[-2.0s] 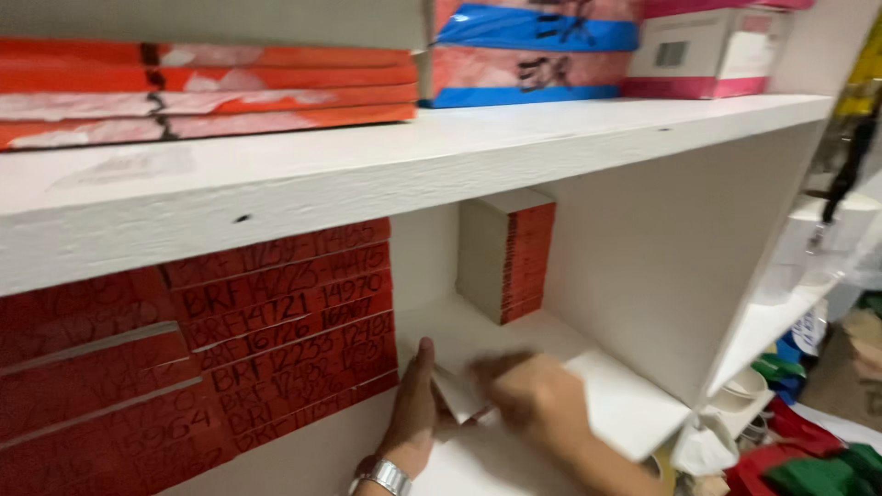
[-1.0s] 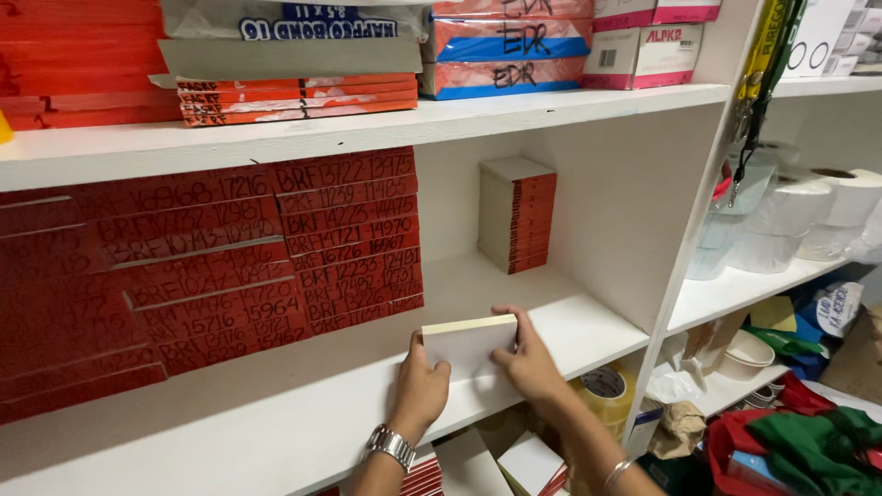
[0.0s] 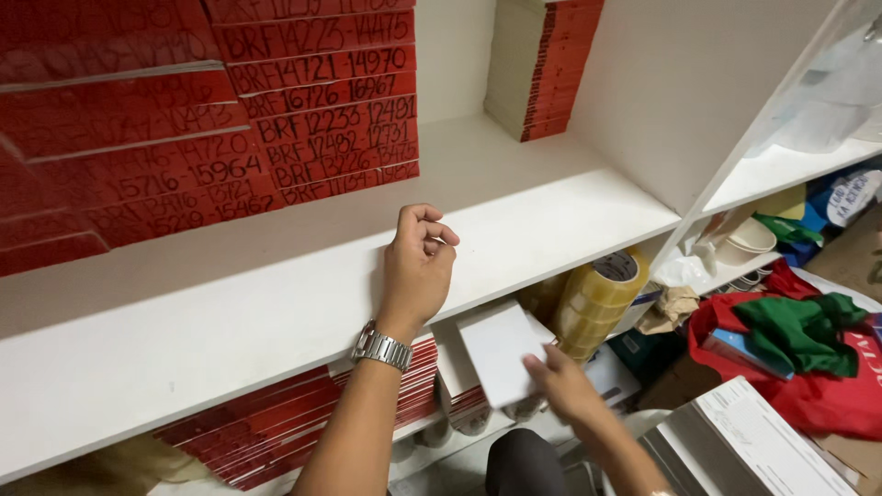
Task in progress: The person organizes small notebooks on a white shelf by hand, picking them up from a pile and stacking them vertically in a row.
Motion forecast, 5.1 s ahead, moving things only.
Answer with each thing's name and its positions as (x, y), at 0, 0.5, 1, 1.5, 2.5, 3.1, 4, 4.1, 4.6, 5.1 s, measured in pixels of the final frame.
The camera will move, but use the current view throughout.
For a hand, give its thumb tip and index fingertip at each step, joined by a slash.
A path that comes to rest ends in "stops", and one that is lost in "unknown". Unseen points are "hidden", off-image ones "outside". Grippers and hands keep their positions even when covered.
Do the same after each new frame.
small white notebooks with red spines: (502, 353) (463, 352) stops
small white notebooks with red spines: hidden hidden hidden hidden outside outside (542, 160) stops
left hand: (443, 257)/(442, 228) (447, 258)/(439, 225) (448, 257)/(439, 222) (451, 256)/(442, 221) (533, 59)/outside (556, 33)/(557, 28) (536, 44)/(544, 18) (547, 37)/(544, 5) (550, 26)/(544, 56) (536, 197)/(538, 192)
right hand: (528, 363)/(523, 368) (482, 356)/(493, 348) (485, 356)/(490, 361) (492, 361)/(509, 339) (556, 157)/(558, 150) (583, 139)/(566, 145) (570, 161)/(557, 155) (572, 166)/(557, 155) (568, 166)/(554, 160) (556, 170)/(547, 186)

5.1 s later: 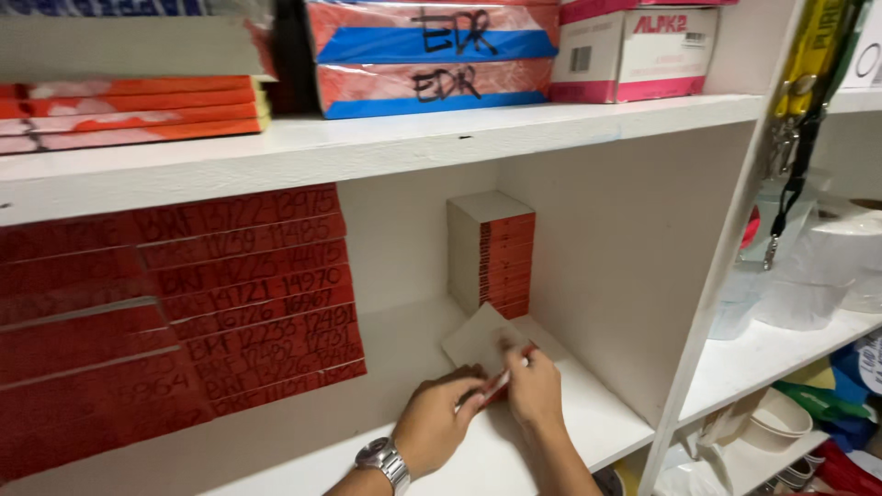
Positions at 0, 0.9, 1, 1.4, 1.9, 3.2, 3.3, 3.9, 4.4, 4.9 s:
small white notebooks with red spines: (485, 355) (458, 381) (456, 374) (533, 445) outside hidden hidden hidden hidden hidden
small white notebooks with red spines: hidden hidden hidden hidden hidden (474, 207) (474, 207) (474, 207) (454, 215) (443, 230)
left hand: (485, 403)/(491, 393) (436, 394)/(414, 359) (435, 393)/(414, 358) (430, 389)/(439, 368) (441, 382)/(447, 368) (447, 365)/(451, 358) (439, 356)/(445, 351) (414, 343)/(429, 337) (411, 342)/(428, 337) (396, 339)/(428, 338)
right hand: (514, 362)/(509, 377) (474, 371)/(487, 332) (474, 364)/(482, 332) (578, 467)/(586, 443) outside unknown

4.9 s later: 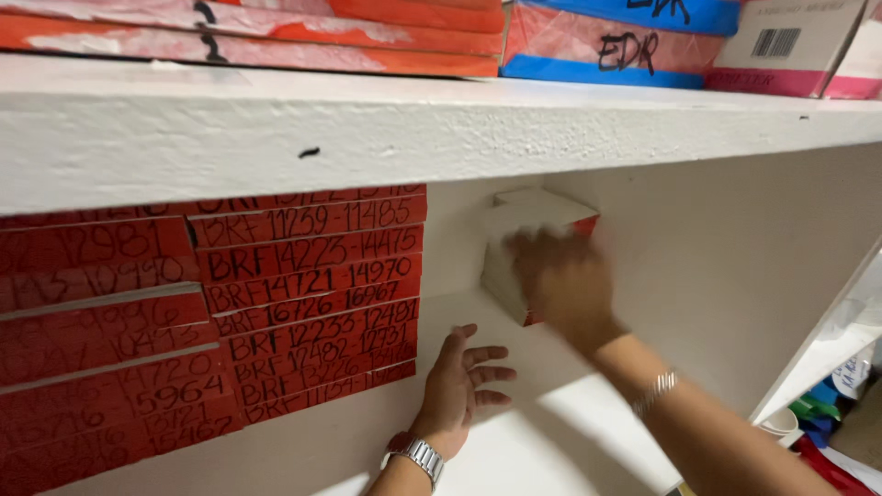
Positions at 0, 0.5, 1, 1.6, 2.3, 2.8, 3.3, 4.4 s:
small white notebooks with red spines: (535, 220) (485, 348) (488, 350) (502, 343) (539, 382) (564, 391) outside outside
left hand: (457, 337)/(481, 335) (477, 365)/(474, 342) (470, 355)/(470, 336) (497, 357)/(489, 330) (506, 397)/(490, 355) (505, 406)/(510, 372) (503, 397)/(507, 371) (496, 399)/(504, 375)
right hand: (526, 259)/(517, 262) (554, 303)/(545, 284) (553, 235)/(547, 221) (517, 393)/(549, 339) (568, 394)/(585, 335) (602, 396)/(603, 381) outside outside

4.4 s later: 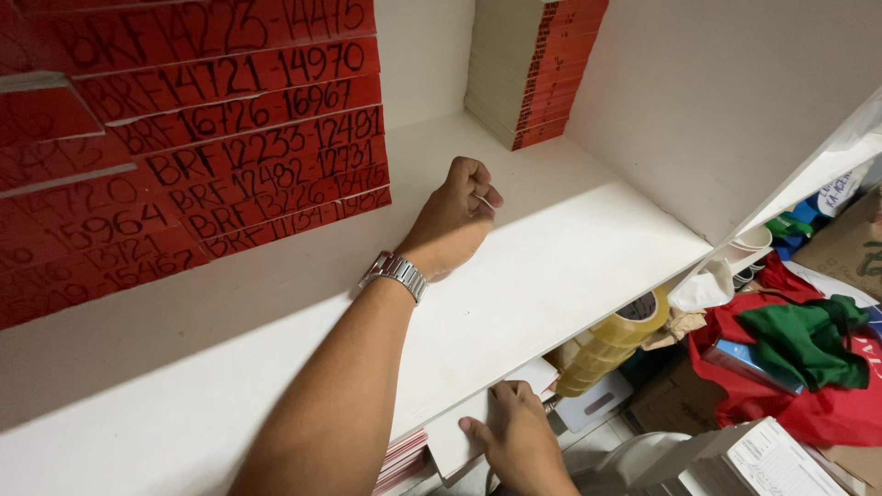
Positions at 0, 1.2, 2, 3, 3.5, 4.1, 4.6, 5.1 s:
small white notebooks with red spines: outside outside outside (450, 174) (465, 180) (466, 182) (466, 183) (491, 163)
left hand: (478, 223)/(487, 197) (486, 230)/(487, 198) (484, 214)/(475, 186) (453, 189)/(463, 174) (459, 186)/(458, 173) (463, 187)/(459, 172) (442, 168)/(457, 171) (469, 167)/(466, 144)

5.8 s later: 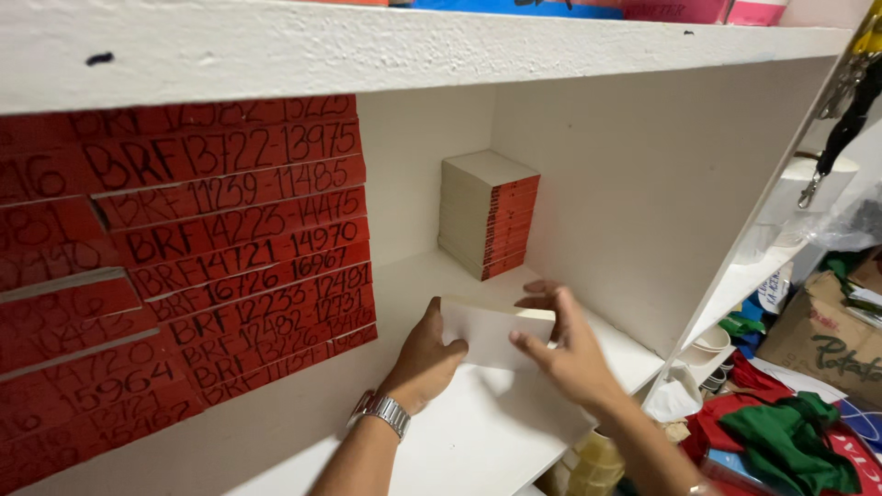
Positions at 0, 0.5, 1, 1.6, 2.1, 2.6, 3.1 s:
small white notebooks with red spines: (496, 335) (521, 352) outside outside outside outside hidden
left hand: (459, 350)/(469, 319) (461, 361)/(465, 326) (459, 353)/(466, 327) (455, 356)/(464, 327) (463, 356)/(468, 328) (470, 357)/(472, 329) (501, 268)/(495, 242)
right hand: (514, 340)/(525, 301) (559, 359)/(555, 330) outside outside outside (561, 364)/(558, 344) (555, 356)/(551, 341)

